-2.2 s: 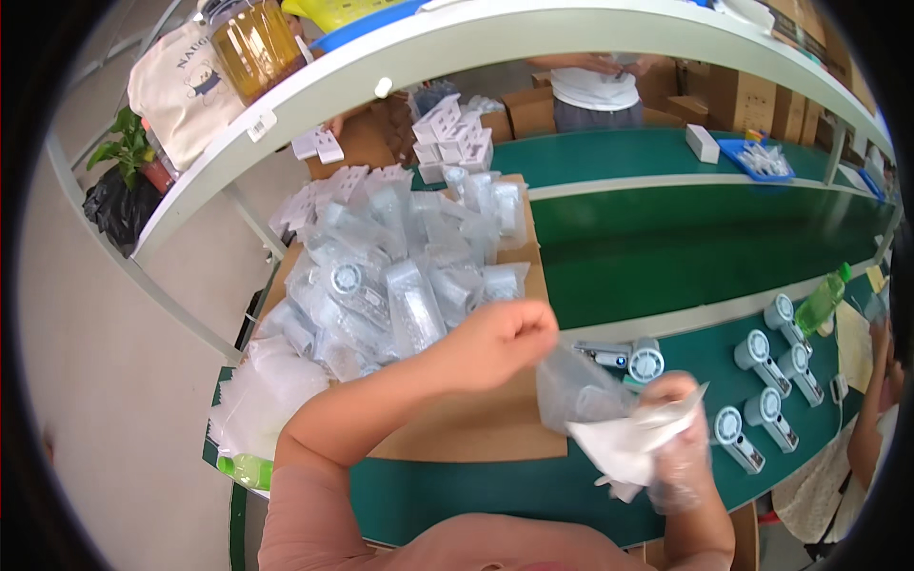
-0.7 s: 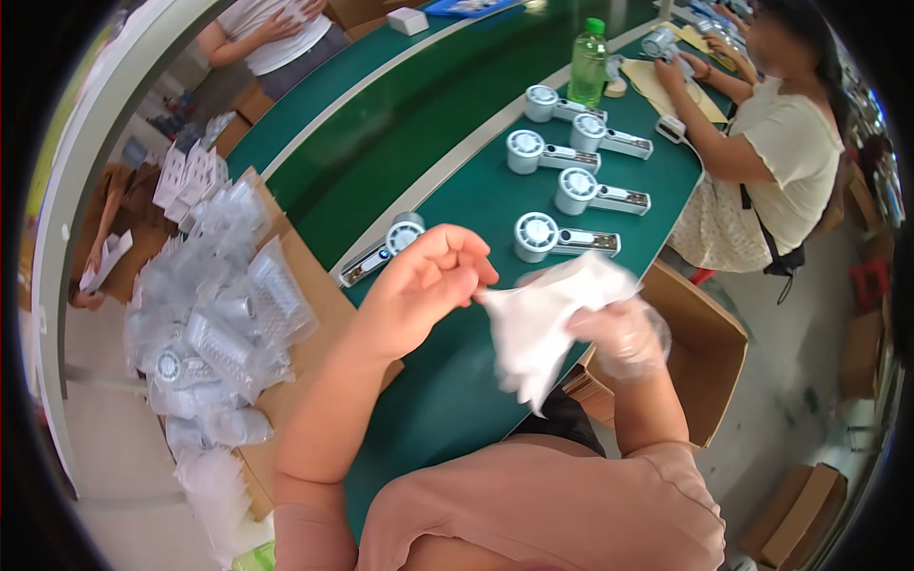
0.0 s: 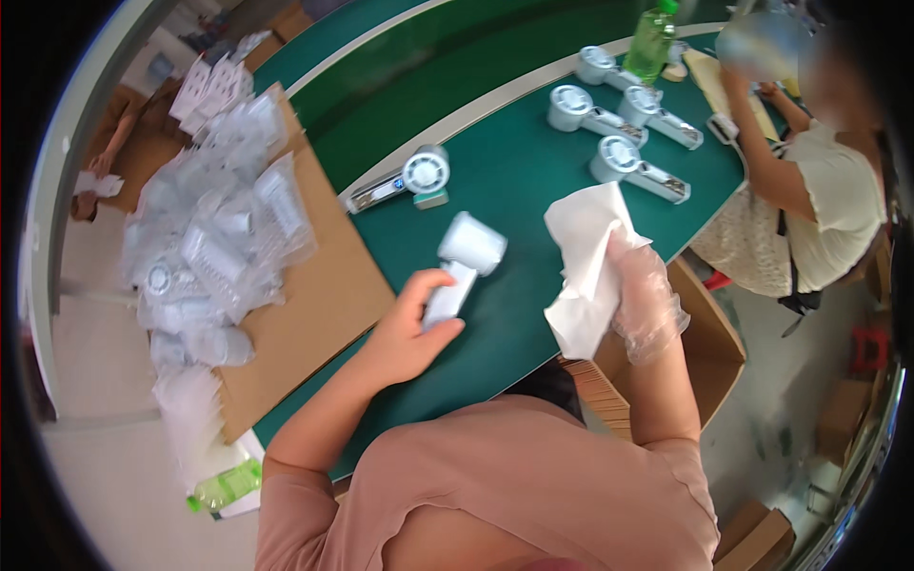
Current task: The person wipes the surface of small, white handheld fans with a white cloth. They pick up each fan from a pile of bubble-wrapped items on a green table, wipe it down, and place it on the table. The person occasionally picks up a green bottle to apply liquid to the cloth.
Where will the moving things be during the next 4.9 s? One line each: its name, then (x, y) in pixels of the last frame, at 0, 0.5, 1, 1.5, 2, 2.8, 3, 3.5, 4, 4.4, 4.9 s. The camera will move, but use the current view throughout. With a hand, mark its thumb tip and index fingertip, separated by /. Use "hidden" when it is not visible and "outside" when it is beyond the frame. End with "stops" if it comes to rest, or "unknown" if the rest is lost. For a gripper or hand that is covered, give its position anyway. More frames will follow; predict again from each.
white wiping cloth: (588, 264) (330, 186) (314, 315) (330, 315) (341, 286) (362, 244) (357, 274) (366, 287) (406, 291) (397, 301) (380, 295)
white handheld fan: (460, 266) (317, 316) (319, 339) (333, 343) (335, 255) (364, 216) (361, 207) (343, 204) (382, 207) (369, 218) (362, 224)
left hand: (455, 326)/(447, 277) (330, 350)/(309, 318) (343, 351)/(310, 316) (349, 366)/(298, 326) (351, 301)/(321, 286) (380, 295)/(388, 291) (374, 298)/(384, 299) (183, 395)/(172, 389) (181, 389)/(181, 402) (218, 406)/(221, 406) (189, 410)/(195, 407)
right hand: (606, 237)/(583, 235) (349, 301)/(343, 293) (308, 310)/(305, 276) (315, 296)/(317, 284) (327, 263)/(325, 263) (374, 213)/(355, 203) (355, 271)/(349, 251) (351, 277)/(346, 247) (393, 282)/(388, 254) (383, 291)/(377, 263) (365, 294)/(366, 277)

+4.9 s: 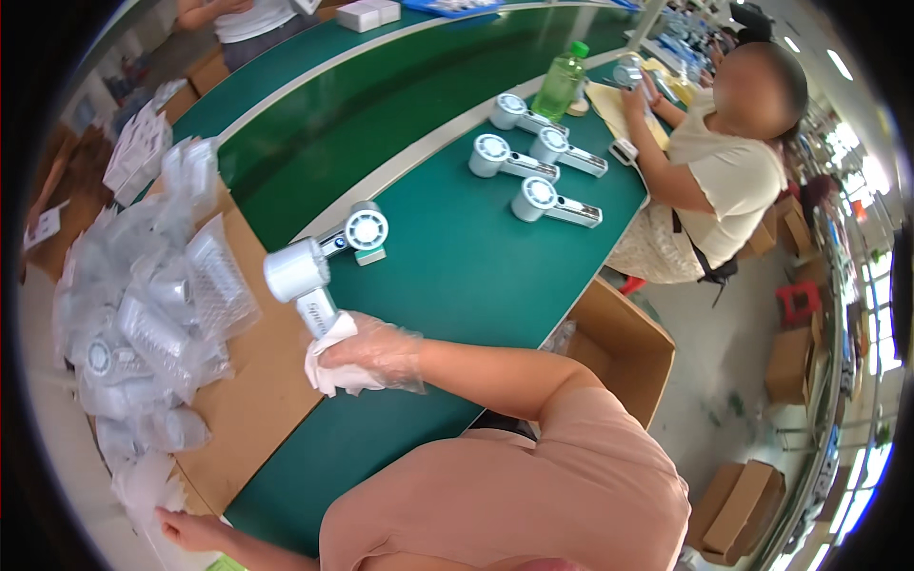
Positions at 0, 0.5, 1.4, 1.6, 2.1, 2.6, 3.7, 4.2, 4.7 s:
white wiping cloth: (334, 358) (332, 343) (356, 371) (361, 383) (363, 403) (328, 377) (344, 382) (351, 385) (302, 80)
white handheld fan: (307, 290) (323, 304) (305, 345) (307, 369) (320, 399) (275, 356) (293, 339) (306, 401) (285, 362)
clear bubble wrap bag: (149, 488) (228, 424) (235, 418) (239, 420) (234, 425) (192, 326) (251, 312) (286, 381) (282, 365)
left hand: (157, 511)/(161, 507) (285, 409)/(274, 406) (293, 403)/(284, 399) (293, 400)/(287, 398) (289, 399)/(290, 397) (266, 400)/(256, 391) (300, 366)/(302, 352) (260, 391)/(272, 394) (243, 332)/(251, 342)
right hand: (322, 360)/(316, 343) (324, 365)/(307, 315) (341, 377)/(326, 338) (346, 384)/(333, 351) (339, 404)/(345, 399) (316, 376)/(306, 356) (316, 362)/(313, 369) (349, 393)/(311, 384) (299, 27)/(295, 22)

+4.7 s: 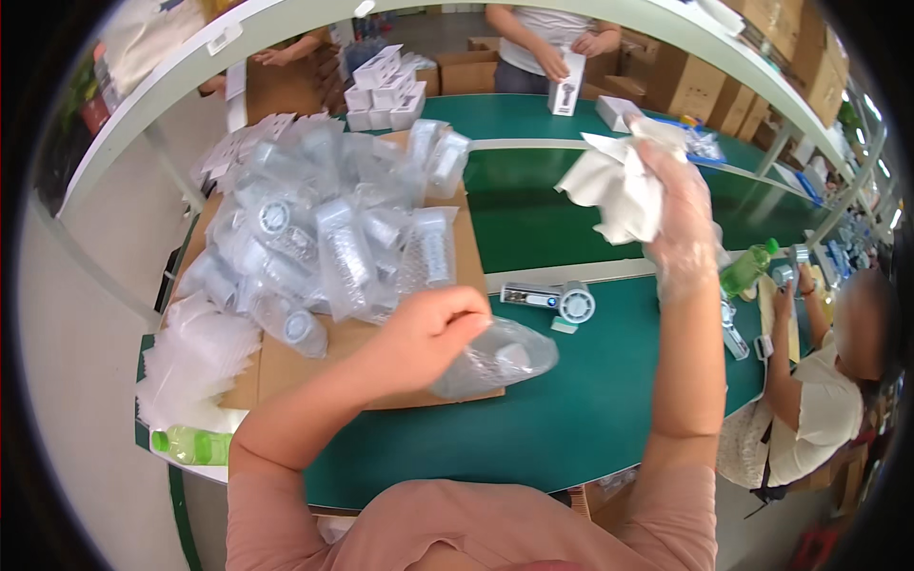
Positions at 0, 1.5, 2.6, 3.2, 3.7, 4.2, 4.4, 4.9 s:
white wiping cloth: (620, 183) (779, 388) (562, 357) (454, 353) (493, 368) (505, 335) (464, 370) (500, 381)
white handheld fan: (730, 333) (730, 333) (481, 366) (431, 383) (456, 364) (520, 330) (481, 317) (528, 313)
left hand: (483, 317)/(478, 327) (372, 269)/(381, 251) (470, 419)/(475, 393) (446, 405)/(430, 383) (454, 399)/(438, 372) (485, 393)/(469, 368) (467, 417)/(470, 395) (240, 356)/(247, 359)
right hand: (644, 150)/(627, 133) (793, 403)/(803, 371) (578, 349)/(548, 327) (455, 354)/(477, 316) (502, 317)/(469, 314) (514, 334)/(504, 320) (459, 367)/(467, 345) (500, 372)/(503, 345)

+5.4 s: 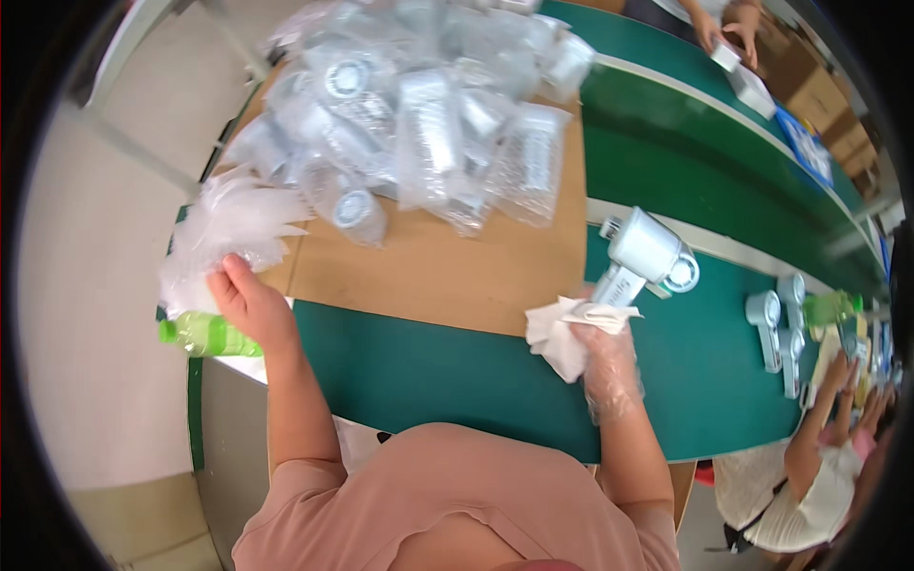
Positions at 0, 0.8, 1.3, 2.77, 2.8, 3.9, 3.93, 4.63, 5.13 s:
white wiping cloth: (570, 331) (580, 316) (562, 371) (554, 402) (558, 385) (689, 349) (690, 350) (703, 351) (777, 316)
white handheld fan: (637, 260) (606, 265) (544, 304) (592, 322) (600, 317) hidden hidden hidden hidden
clear bubble wrap bag: (221, 257) (478, 221) (463, 234) (565, 290) (568, 289) hidden hidden hidden hidden
left hand: (230, 255)/(247, 262) (514, 303)/(516, 286) (510, 275)/(505, 277) (555, 294)/(552, 297) (558, 292)/(554, 299) (552, 102)/(537, 94) (561, 102)/(545, 92) (546, 111)/(560, 92) (564, 178)/(589, 147)
right hand: (571, 322)/(581, 298) (580, 309)/(606, 276) (564, 341)/(565, 339) (588, 364)/(586, 336) (582, 370)/(589, 337) (724, 338)/(720, 328) (724, 341)/(720, 330) (735, 342)/(723, 325) (783, 322)/(801, 306)

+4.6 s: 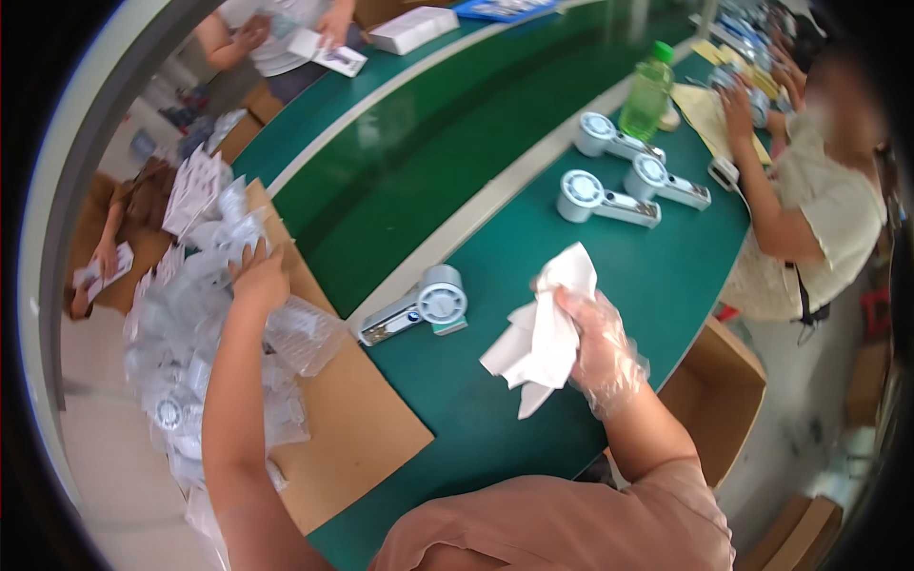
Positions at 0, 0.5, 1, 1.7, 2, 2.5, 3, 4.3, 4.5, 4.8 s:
white wiping cloth: (544, 331) (587, 201) (561, 287) (341, 443) (350, 438) (398, 374) (394, 380) (355, 457) (360, 441) (362, 452)
white handheld fan: (598, 200) (588, 204) (557, 257) (379, 435) (390, 429) (389, 416) (373, 434) (379, 455) stops
left hand: (282, 278)/(278, 249) (307, 347)/(296, 305) (394, 466)/(392, 428) (389, 473)/(354, 443) (389, 478)/(353, 451) (389, 478)/(355, 450) (346, 460)/(312, 432) (383, 498)/(354, 479) (387, 493)/(357, 478) (385, 488)/(358, 479)
right hand: (563, 289)/(544, 280) (598, 199)/(602, 155) (597, 212)/(570, 204) (336, 418)/(322, 379) (361, 427)/(337, 399) (393, 339)/(378, 337) (406, 327)/(369, 345) (354, 461)/(338, 406) (352, 452)/(338, 416) (347, 454)/(331, 429)

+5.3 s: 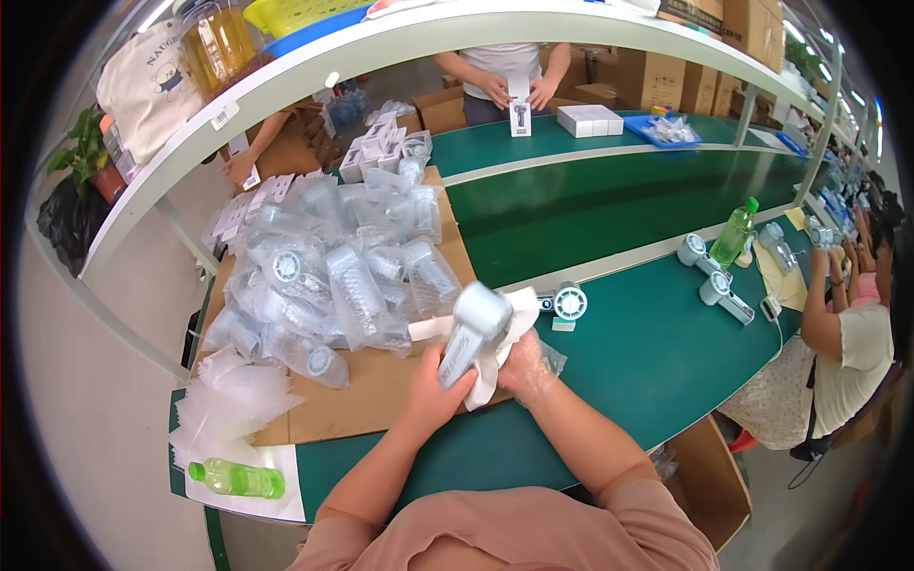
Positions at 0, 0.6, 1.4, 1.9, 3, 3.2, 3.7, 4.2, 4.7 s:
white wiping cloth: (500, 343) (458, 362) (500, 378) (493, 377) (507, 439) (489, 452) (477, 437) (471, 440) (516, 431)
white handheld fan: (473, 331) (494, 306) (526, 297) (544, 304) (469, 377) (438, 401) (456, 362) (462, 352) (472, 370)
clear bubble wrap bag: hidden hidden (255, 396) (255, 396) (364, 367) (361, 365) (431, 284) (424, 302) (421, 317)
left hand: (471, 375)/(451, 351) (490, 396)/(484, 369) (333, 414)/(324, 407) (296, 416)/(287, 419) (414, 387)/(412, 386) (403, 383)/(400, 381) (432, 388)/(431, 376) (439, 374)/(438, 373) (476, 373)/(473, 373)
right hand: (514, 302)/(484, 297) (463, 349)/(465, 332) (501, 349)/(501, 330) (499, 353)/(504, 331) (489, 415)/(488, 388) (464, 421)/(469, 407) (471, 392)/(469, 386) (481, 387)/(467, 385) (484, 407)/(491, 380)

